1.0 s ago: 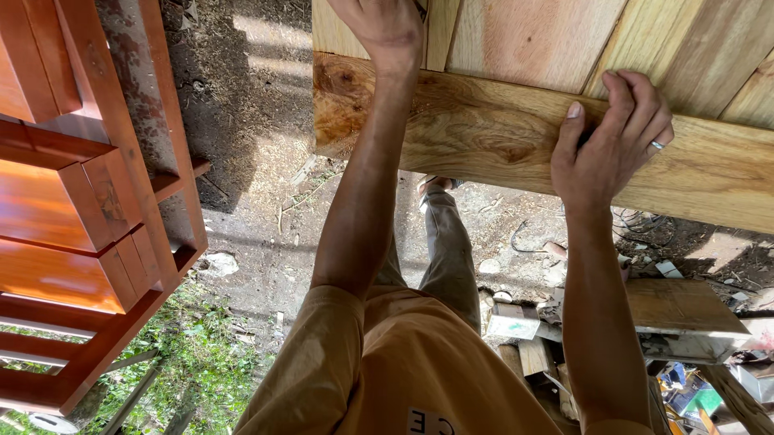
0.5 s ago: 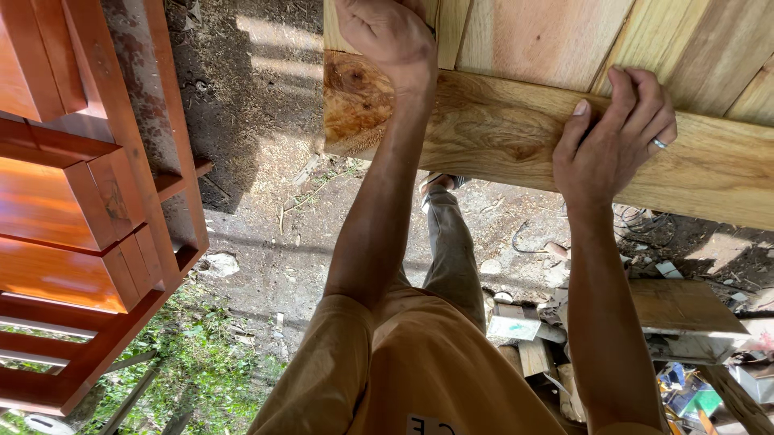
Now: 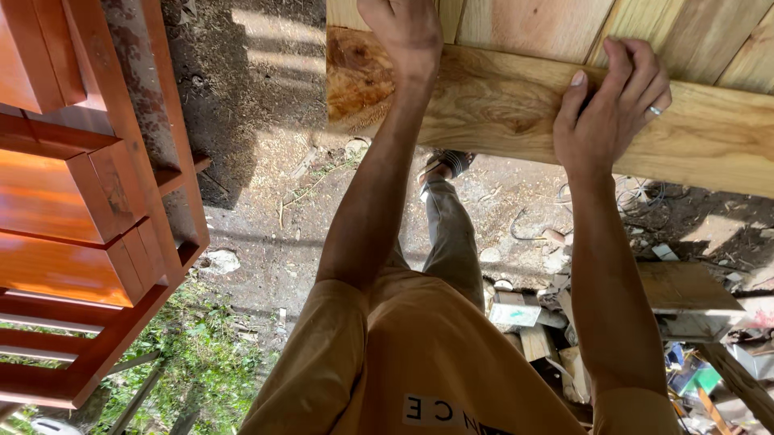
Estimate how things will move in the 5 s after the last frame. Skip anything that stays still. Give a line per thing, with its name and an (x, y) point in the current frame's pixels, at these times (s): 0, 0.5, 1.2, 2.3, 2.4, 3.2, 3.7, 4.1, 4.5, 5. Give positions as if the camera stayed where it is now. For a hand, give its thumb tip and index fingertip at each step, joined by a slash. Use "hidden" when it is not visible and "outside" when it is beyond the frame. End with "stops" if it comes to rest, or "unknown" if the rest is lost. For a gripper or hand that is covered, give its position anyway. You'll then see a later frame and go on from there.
metal wood chisel with dark handle: hidden (131, 47) (501, 130) (463, 80) (465, 70) (561, 170) (596, 232) (655, 196) (637, 168) (526, 6)
left hand: outside/(403, 8) (138, 64)/(203, 83) outside (370, 14)/outside (370, 15)/outside outside outside outside outside outside
right hand: (578, 85)/(598, 55) (423, 3)/outside (483, 179)/(510, 137) (450, 139)/(470, 110) (456, 131)/(475, 100) (550, 206)/(567, 178) (586, 262)/(602, 238) (613, 227)/(619, 217) (605, 180)/(611, 170) (503, 30)/(525, 18)

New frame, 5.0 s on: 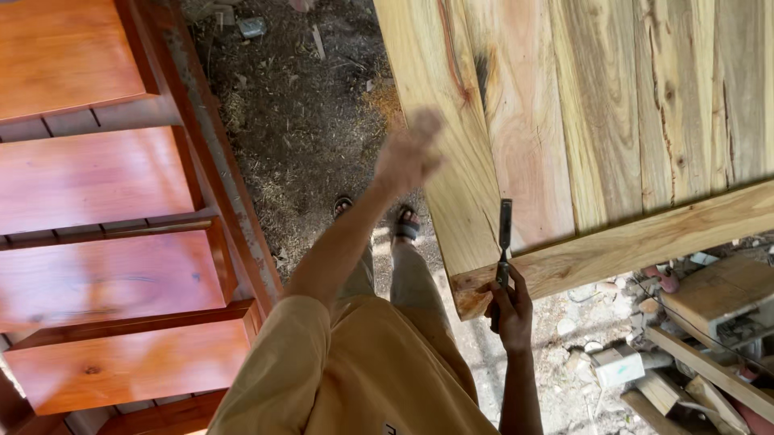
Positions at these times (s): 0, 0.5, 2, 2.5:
metal wood chisel with dark handle: (503, 260) (470, 196) outside outside
left hand: (443, 153)/(436, 117) (447, 53)/(447, 8) outside outside
right hand: (501, 281)/(505, 261) (477, 223)/(467, 202) outside outside

